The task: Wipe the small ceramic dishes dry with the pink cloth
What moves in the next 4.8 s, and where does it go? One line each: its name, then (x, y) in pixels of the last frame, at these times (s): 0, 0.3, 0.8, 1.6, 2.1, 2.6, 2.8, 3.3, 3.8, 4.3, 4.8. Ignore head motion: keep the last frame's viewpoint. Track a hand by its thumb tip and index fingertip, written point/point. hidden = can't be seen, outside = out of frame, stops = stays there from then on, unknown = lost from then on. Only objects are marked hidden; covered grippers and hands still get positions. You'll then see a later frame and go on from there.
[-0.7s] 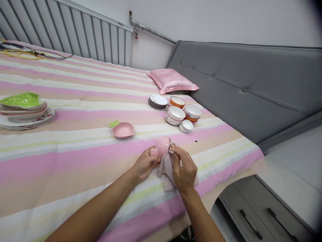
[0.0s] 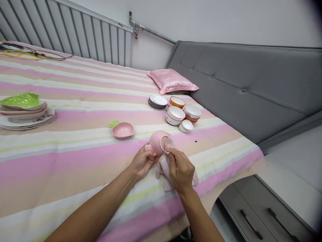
small pink radish-shaped dish: (159, 143) (163, 145) (160, 143) (162, 146) (158, 142) (159, 152) (165, 160) (168, 165) (161, 157) (172, 169) (165, 154)
pale pink cloth: (167, 168) (169, 169) (167, 165) (167, 168) (167, 163) (165, 169) (170, 173) (174, 168) (172, 167) (176, 168) (170, 171)
left hand: (156, 156)/(154, 150) (160, 161)/(163, 149) (158, 159)/(160, 148) (159, 162)/(164, 147) (158, 155)/(156, 145) (165, 157)/(167, 151) (172, 169)/(173, 164) (175, 180)/(170, 177) (167, 164)/(167, 162) (177, 187)/(171, 181) (169, 164)/(170, 163)
right hand: (172, 156)/(168, 150) (178, 154)/(173, 148) (169, 158)/(163, 152) (176, 155)/(170, 150) (168, 158)/(162, 153) (170, 156)/(164, 151) (176, 154)/(173, 147) (183, 149)/(178, 144) (165, 156)/(161, 144) (183, 148)/(173, 146) (173, 153)/(172, 139)

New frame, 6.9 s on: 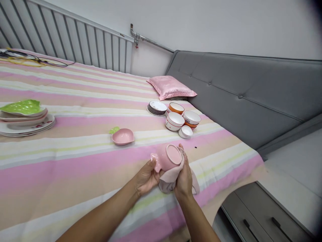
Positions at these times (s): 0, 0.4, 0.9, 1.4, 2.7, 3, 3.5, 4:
small pink radish-shaped dish: (169, 157) (164, 155) (168, 166) (166, 168) (168, 162) (167, 159) (169, 157) (166, 157)
left hand: (157, 157)/(164, 156) (155, 154)/(165, 155) (175, 178)/(176, 174) (173, 177)/(173, 175) (159, 154)/(167, 157) (159, 153)/(164, 155) (163, 158)/(170, 156) (162, 157)/(166, 158)
right hand: (184, 159)/(181, 146) (172, 161)/(172, 147) (171, 157)/(169, 145) (168, 157)/(164, 148) (183, 158)/(176, 147) (177, 156)/(178, 144) (181, 153)/(186, 144) (173, 157)/(181, 142)

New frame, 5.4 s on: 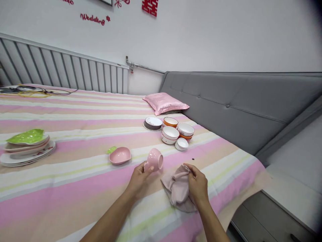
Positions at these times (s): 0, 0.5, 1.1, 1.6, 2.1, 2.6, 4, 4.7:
small pink radish-shaped dish: (155, 160) (151, 136) (154, 134) stops
larger pink radish-shaped dish: (120, 155) (120, 155) (120, 155) (120, 155) (120, 155) (119, 160) (146, 172) (143, 168)
pale pink cloth: (179, 188) (179, 187) (176, 179) (174, 184) (172, 197) (174, 196) (158, 174) (167, 159)
left hand: (155, 166)/(156, 164) (157, 141)/(155, 138) unknown
right hand: (191, 172)/(184, 164) (189, 171)/(180, 164) (186, 166)/(177, 162) (183, 170)/(175, 165) (179, 181)/(171, 174) (178, 181)/(180, 178) (146, 152)/(142, 143) (169, 144)/(165, 141)

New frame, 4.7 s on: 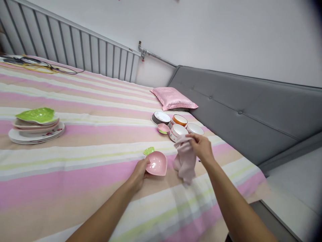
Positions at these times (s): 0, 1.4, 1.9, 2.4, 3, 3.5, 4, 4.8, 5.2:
larger pink radish-shaped dish: (156, 163) (161, 166) (169, 180) (166, 176) (167, 181) (168, 183) (161, 167) (167, 180) (161, 167)
pale pink cloth: (185, 159) (185, 163) (178, 153) (180, 154) (175, 161) (179, 167) (173, 171) (175, 160) (175, 168)
left hand: (151, 163)/(151, 163) (158, 163)/(155, 165) (168, 172)/(170, 172) (162, 170)/(163, 171) (166, 170)/(167, 173) (167, 173)/(170, 175) (157, 165)/(157, 169) (165, 170)/(171, 170) (158, 165)/(161, 157)
right hand: (190, 144)/(184, 139) (191, 156)/(189, 157) (180, 168)/(181, 162) (183, 169)/(182, 167) (179, 168)/(177, 163) (176, 169)/(172, 170) (169, 171)/(165, 178) (176, 167)/(175, 168) (169, 166)/(163, 171)

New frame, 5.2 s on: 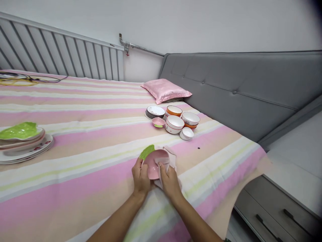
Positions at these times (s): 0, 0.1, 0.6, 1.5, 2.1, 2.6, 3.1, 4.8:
larger pink radish-shaped dish: (155, 163) (157, 163) (168, 175) (161, 164) (163, 167) (158, 164) (153, 161) hidden
pale pink cloth: (168, 163) (167, 165) (169, 158) (170, 163) (170, 160) (168, 168) hidden (161, 165)
left hand: (148, 163)/(151, 154) (152, 162)/(153, 153) (169, 170)/(172, 164) (159, 161)/(159, 155) (159, 167)/(161, 160) unknown
right hand: (161, 162)/(156, 168) (162, 161)/(158, 167) (174, 163)/(174, 166) (167, 162)/(166, 164) (170, 158)/(169, 160) (164, 163)/(162, 171) unknown

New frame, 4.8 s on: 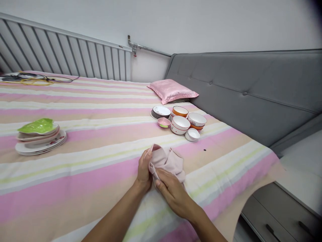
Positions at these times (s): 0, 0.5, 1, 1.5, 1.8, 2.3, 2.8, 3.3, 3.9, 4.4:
larger pink radish-shaped dish: hidden (149, 154) (150, 157) (148, 156) (149, 158) (155, 163) (154, 162) (157, 163) (161, 164) (165, 166)
pale pink cloth: (168, 163) (172, 175) (170, 175) (177, 164) (163, 176) (167, 175) (169, 176) (170, 177) (173, 176) (181, 174)
right hand: (158, 181)/(148, 167) (172, 164)/(164, 161) (170, 162)/(165, 158) (187, 157)/(183, 152) (166, 166)/(168, 157) (171, 163)/(170, 159) (167, 163)/(166, 161) (167, 166)/(167, 159) (172, 164)/(171, 158) (182, 157)/(184, 159)

